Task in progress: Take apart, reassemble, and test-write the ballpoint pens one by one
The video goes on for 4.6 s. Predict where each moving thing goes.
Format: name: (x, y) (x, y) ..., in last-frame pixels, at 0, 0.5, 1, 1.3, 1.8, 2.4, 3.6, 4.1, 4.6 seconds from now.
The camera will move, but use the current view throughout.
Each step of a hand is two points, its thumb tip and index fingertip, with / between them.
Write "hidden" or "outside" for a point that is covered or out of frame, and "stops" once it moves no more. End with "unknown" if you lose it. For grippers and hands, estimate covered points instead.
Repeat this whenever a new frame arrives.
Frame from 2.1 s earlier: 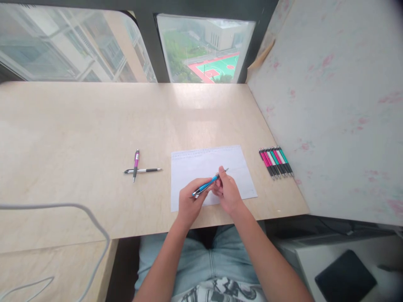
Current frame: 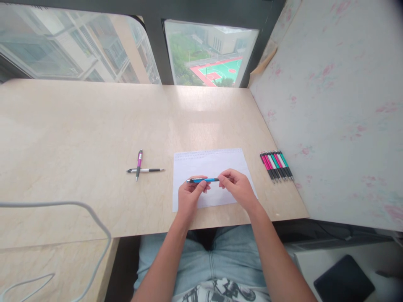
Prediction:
blue pen barrel: (201, 180) (202, 181) (200, 181) (200, 181) (199, 181) (198, 180) (196, 179) (195, 179) (191, 178)
left hand: (205, 183)/(205, 179) (206, 184)/(206, 181) (205, 184)/(205, 180) (204, 183)/(205, 180) (204, 183)/(204, 179) (203, 182)/(204, 179) (201, 181)/(202, 177) (200, 180)/(201, 177) (196, 178)/(197, 176)
right hand: (220, 177)/(220, 181) (221, 177)/(218, 182) (222, 174)/(221, 181) (218, 182)/(218, 173) (219, 184)/(219, 176) (219, 180)/(218, 177) (219, 179)/(219, 178) (220, 177)/(220, 178) (224, 177)/(223, 175)

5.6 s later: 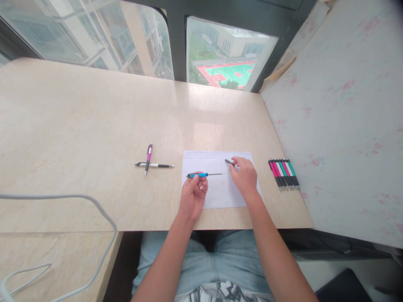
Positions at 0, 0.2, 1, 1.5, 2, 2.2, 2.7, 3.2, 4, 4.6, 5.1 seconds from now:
blue pen barrel: (198, 175) (199, 175) (199, 175) (205, 177) (202, 176) (200, 175) (199, 175) (206, 178) (200, 176) (205, 180) (207, 181)
thin ink refill: (215, 174) (217, 175) (217, 175) (224, 178) (221, 177) (217, 175) (217, 175) (224, 181) (223, 171) (221, 169) (221, 169)
small metal spring: hidden hidden hidden hidden (232, 177) (240, 176) (226, 170) stops
left hand: (199, 176)/(201, 175) (201, 176)/(202, 175) (202, 176)/(203, 175) (209, 178)/(209, 177) (204, 178)/(205, 176) (201, 177)/(203, 175) (201, 177)/(202, 175) (210, 180)/(211, 178) (204, 178)/(205, 175) (210, 182)/(210, 179) (211, 183)/(211, 181)
right hand: (232, 164)/(231, 161) (235, 167)/(233, 163) (234, 168)/(233, 163) (230, 183)/(229, 180) (240, 180)/(236, 180) (248, 175)/(244, 174) (229, 170)/(227, 171) (230, 185)/(229, 181) (228, 180)/(228, 183) (226, 181)/(220, 184) (221, 182)/(217, 181)

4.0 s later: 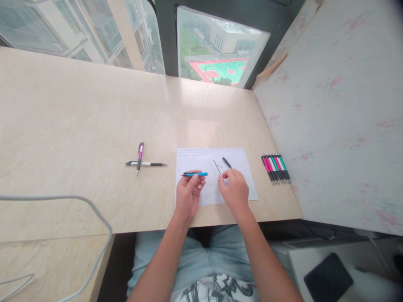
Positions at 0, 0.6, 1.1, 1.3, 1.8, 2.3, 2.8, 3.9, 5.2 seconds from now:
blue pen barrel: (195, 174) (200, 178) (202, 179) (200, 178) (196, 177) (196, 177) (212, 179) (214, 179) (201, 166)
small white plastic pen part: hidden (215, 179) (212, 182) (211, 182) (214, 166) (212, 169) stops
left hand: (198, 175)/(199, 173) (205, 179)/(205, 177) (206, 181)/(206, 179) (204, 180)/(203, 177) (200, 178)/(200, 176) (200, 178)/(200, 176) (215, 188)/(216, 186) (214, 184)/(209, 170) (203, 168)/(201, 160)
right hand: (223, 177)/(223, 180) (220, 178)/(214, 181) (215, 179)/(211, 178) (214, 180)/(211, 179) (217, 168)/(212, 167) (215, 171)/(210, 168) (216, 185)/(210, 185) (222, 191)/(214, 192) (235, 191)/(228, 191)

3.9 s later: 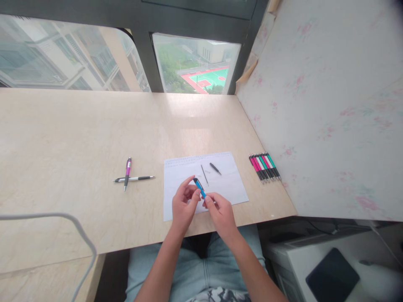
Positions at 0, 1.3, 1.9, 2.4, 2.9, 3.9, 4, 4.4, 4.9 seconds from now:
blue pen barrel: (200, 187) (188, 176) (190, 176) (190, 176) (190, 176) (190, 176) (190, 176) (189, 174) (187, 172)
left hand: (199, 191)/(194, 178) (190, 177)/(187, 169) (206, 207)/(203, 220) (207, 206)/(206, 218) (208, 203)/(205, 215) (191, 176)/(184, 167) (191, 175)/(185, 166) (190, 176)/(188, 169) (189, 175)/(188, 171)
right hand: (208, 198)/(200, 200) (221, 196)/(215, 197) (215, 206)/(217, 218) (211, 199)/(218, 211) (211, 198)/(216, 211) (218, 198)/(224, 211) stops

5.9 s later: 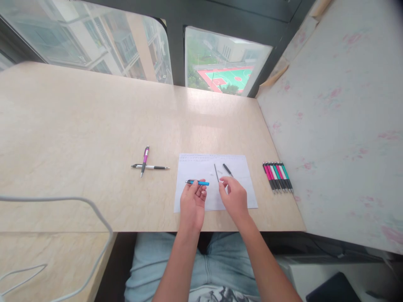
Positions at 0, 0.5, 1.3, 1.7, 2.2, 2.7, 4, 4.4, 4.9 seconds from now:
thin ink refill: (217, 174) (217, 174) (217, 174) (217, 174) (217, 174) (217, 174) (214, 182) (228, 188) (225, 183)
right hand: (222, 184)/(220, 183) (214, 175)/(212, 176) (217, 183)/(216, 182) (218, 184)/(217, 184) (216, 185)/(215, 184) (218, 187)/(216, 186) (226, 190)/(225, 188) (235, 189)/(236, 189) (234, 188)/(238, 186)

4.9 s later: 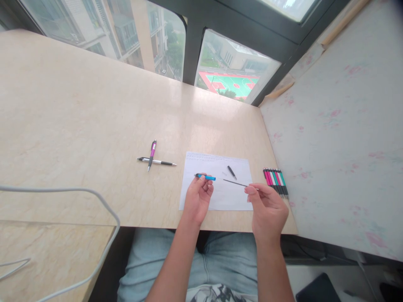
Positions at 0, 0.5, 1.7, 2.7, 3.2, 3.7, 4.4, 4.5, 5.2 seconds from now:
thin ink refill: (237, 183) (230, 184) (228, 180) (222, 177) (223, 178) (226, 179) (225, 177) (223, 177) (221, 177)
small metal spring: (224, 174) (224, 174) (224, 174) (230, 177) (233, 179) (228, 180) hidden hidden hidden
right hand: (248, 188)/(249, 187) (239, 186)/(239, 188) (222, 190)/(223, 190) (232, 178)/(231, 177) (239, 182)/(238, 179) (232, 182)/(230, 180) (230, 186)/(231, 174) (233, 184)/(232, 179) (238, 176)/(237, 175)

